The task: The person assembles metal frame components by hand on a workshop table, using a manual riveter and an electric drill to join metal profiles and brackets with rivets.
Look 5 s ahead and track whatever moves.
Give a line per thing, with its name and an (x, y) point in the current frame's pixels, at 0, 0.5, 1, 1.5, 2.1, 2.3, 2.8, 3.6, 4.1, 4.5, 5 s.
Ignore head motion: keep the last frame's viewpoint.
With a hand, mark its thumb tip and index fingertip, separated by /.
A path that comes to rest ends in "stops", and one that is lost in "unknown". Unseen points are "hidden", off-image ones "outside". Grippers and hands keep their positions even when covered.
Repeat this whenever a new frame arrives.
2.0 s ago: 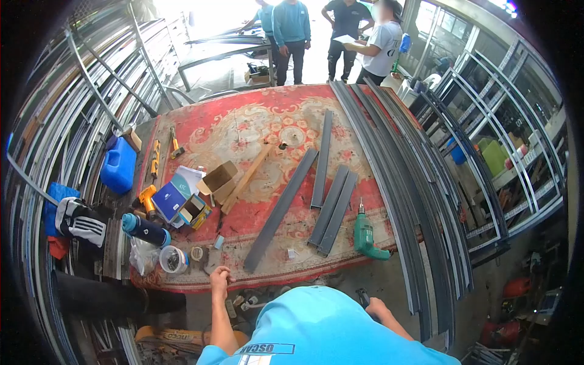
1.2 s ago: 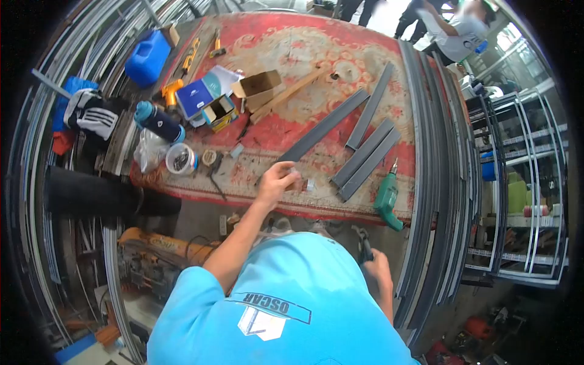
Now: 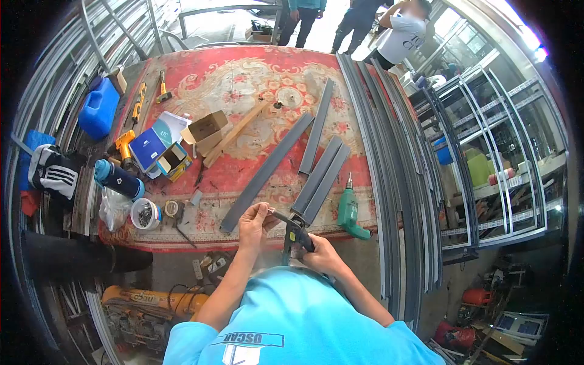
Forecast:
black hand riveter: (297, 235) (295, 238) (295, 240) (300, 235) (310, 240) (306, 242) (303, 247) (306, 246) (308, 249) (301, 250) (304, 246)
small silver rivet: (271, 211) (268, 214) (272, 214) (278, 212) (292, 220) (287, 222) (284, 227) stops
left hand: (263, 205)/(268, 206) (260, 209)/(265, 210) (267, 210)/(275, 209) (272, 211)/(281, 205) (149, 254)/(265, 219) (70, 351)/outside outside outside outside outside unknown
right hand: (304, 258)/(297, 246) (304, 260)/(295, 248) (302, 263)/(292, 247) (299, 252)/(294, 234) (307, 256)/(306, 243) (302, 257)/(304, 245) (303, 261)/(303, 248) (305, 260)/(305, 247) (308, 262)/(309, 248) (302, 268)/(302, 252) (304, 262)/(306, 247)

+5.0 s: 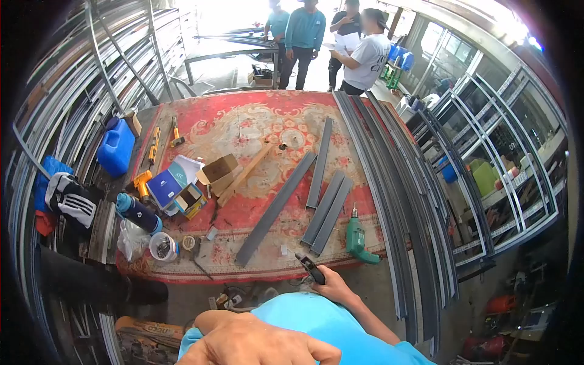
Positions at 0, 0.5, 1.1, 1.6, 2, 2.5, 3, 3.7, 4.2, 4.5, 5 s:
black hand riveter: (313, 270) (316, 271) (313, 271) (329, 277) (334, 288) (323, 274) (316, 259) (276, 252) (256, 253) stops
small silver angle bracket: (285, 250) (285, 250) (285, 250) (285, 250) (285, 250) (286, 249) (239, 271) (240, 263) stops
left hand: outside outside outside (233, 268)/(264, 249) (243, 309)/(243, 316) (287, 250)/(281, 249) (238, 272)/(240, 276) (245, 261)/(240, 262) stops
right hand: (313, 285)/(314, 271) (315, 285)/(316, 272) (313, 286)/(314, 274) (327, 288)/(331, 285) (336, 298)/(340, 296) (324, 285)/(329, 280) (323, 269)/(323, 262) (280, 260)/(283, 255) (256, 260)/(263, 255) stops

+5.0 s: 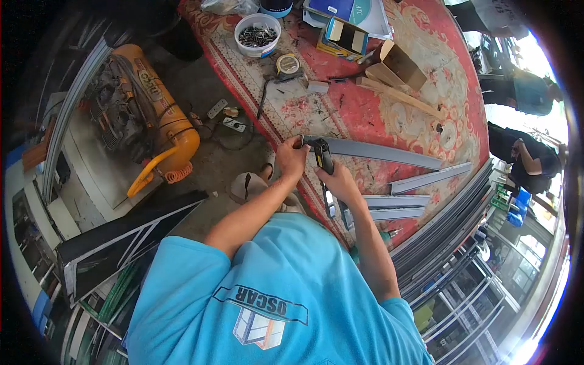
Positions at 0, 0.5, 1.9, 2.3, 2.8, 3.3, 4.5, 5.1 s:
black hand riveter: (325, 162) (324, 163) (309, 159) (311, 159) (317, 168) (312, 169) (311, 159) (317, 158)
long gray metal profile: (374, 151) (374, 151) (380, 153) (383, 153) (385, 153) (388, 153) (383, 151) (382, 149)
left hand: (309, 146)/(305, 139) (308, 147)/(303, 138) (301, 148)/(307, 138) (314, 142)/(309, 138) (326, 147)/(314, 137) (328, 144)/(318, 139) (293, 125)/(307, 130) (302, 127)/(308, 129)
right hand: (318, 169)/(327, 170) (317, 170)/(325, 169) (310, 172)/(320, 165) (311, 170)/(319, 161) (326, 182)/(334, 165) (317, 185)/(323, 170) (314, 175)/(320, 168) (311, 170)/(322, 171)

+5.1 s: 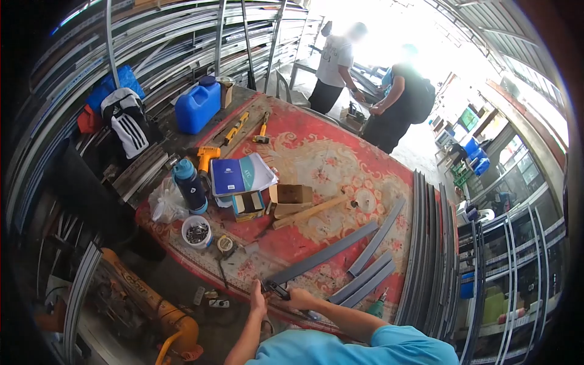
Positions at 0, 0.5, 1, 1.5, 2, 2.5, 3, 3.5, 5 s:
black hand riveter: (282, 293) (305, 255) (297, 242) stops
green electric drill: (376, 309) (376, 309) (376, 309) (372, 310) (373, 310) (373, 311) (373, 311) (370, 312) (387, 312)
left hand: (256, 279)/(263, 278) (272, 290)/(268, 285) (274, 292)/(264, 284) (276, 288)/(264, 288) (275, 286)/(268, 286) (263, 299)/(253, 292) (267, 296)/(266, 276) (261, 286)/(279, 279) (281, 287)/(268, 290)
right hand: (279, 302)/(290, 299) (308, 264)/(312, 253) (307, 258)/(309, 245) (367, 315)/(376, 305) (365, 320)/(380, 309) (366, 323)/(380, 314) (366, 323)/(380, 314) (366, 323)/(380, 313) (392, 321)/(389, 318)

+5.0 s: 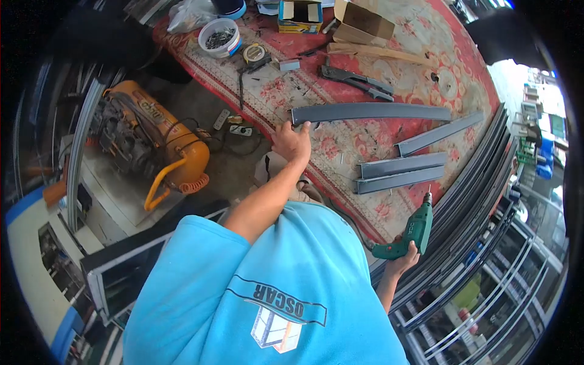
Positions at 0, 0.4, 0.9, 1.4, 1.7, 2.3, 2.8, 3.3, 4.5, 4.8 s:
green electric drill: (418, 229) (407, 203) (336, 144) (263, 106) (254, 105) (244, 108) (232, 105) (231, 105) (242, 103) (237, 100)
long gray metal profile: (372, 110) (373, 109) (353, 106) (359, 107) (359, 105) (361, 106) (296, 104) stops
small silver angle bracket: (293, 117) (294, 117) (268, 109) stops
left hand: (311, 126)/(293, 124) (312, 121)/(297, 126) (287, 113)/(271, 117) (284, 119)/(271, 116) (284, 121)/(271, 116) (284, 120)/(271, 116) stops
right hand: (414, 242)/(412, 234) (414, 220)/(412, 212) (360, 170)/(371, 148) (296, 133)/(311, 107) (290, 128)/(300, 100) (282, 125)/(293, 96) (271, 114)/(280, 90) (270, 114)/(279, 90) (271, 113)/(280, 90) (261, 108)/(275, 87)

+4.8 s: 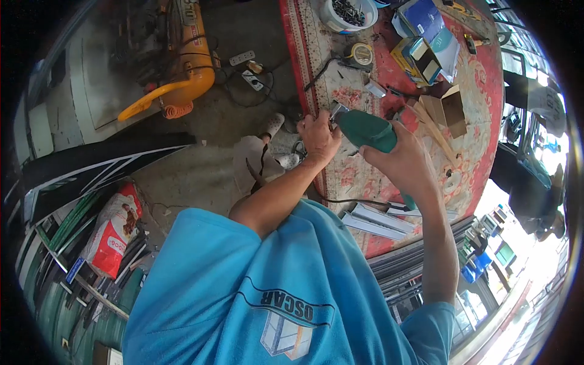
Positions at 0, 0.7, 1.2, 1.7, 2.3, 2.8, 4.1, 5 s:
black hand riveter: (396, 118) (396, 118) (396, 118) (396, 118) (396, 118) (393, 130) hidden (364, 209)
green electric drill: (367, 130) (367, 131) (402, 241) (354, 274) (356, 253) stops
long gray metal profile: (342, 110) (344, 110) (391, 157) (404, 172) stops
left hand: (339, 129)/(330, 117) (339, 127)/(331, 118) (345, 133)/(331, 120) (326, 134)/(319, 115) (315, 142)/(311, 127) (394, 106)/(392, 94) (440, 106)/(440, 105) (419, 199)/(419, 199)
right hand: (372, 151)/(386, 132) (371, 152)/(387, 139) (395, 265)/(402, 250) (336, 274)/(359, 284) (342, 251)/(358, 262) (408, 152)/(419, 142) (321, 259)/(329, 256) (364, 247)/(369, 237)

